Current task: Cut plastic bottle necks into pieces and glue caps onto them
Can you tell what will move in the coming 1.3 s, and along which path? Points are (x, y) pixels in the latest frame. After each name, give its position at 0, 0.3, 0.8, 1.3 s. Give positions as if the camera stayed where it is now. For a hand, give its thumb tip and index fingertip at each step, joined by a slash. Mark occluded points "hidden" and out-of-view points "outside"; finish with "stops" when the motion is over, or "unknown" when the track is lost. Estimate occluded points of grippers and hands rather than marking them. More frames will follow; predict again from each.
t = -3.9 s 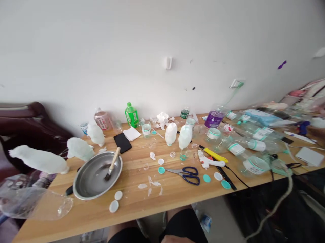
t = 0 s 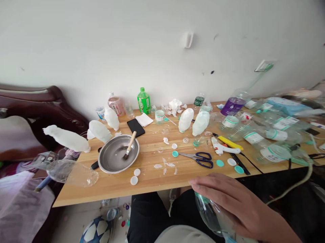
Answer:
clear plastic bottle with teal cap: (216, 217) (219, 215) (215, 208) (196, 168)
right hand: (217, 204)/(196, 190) (218, 201)/(199, 188) (215, 196)/(196, 181) (190, 159)/(186, 153)

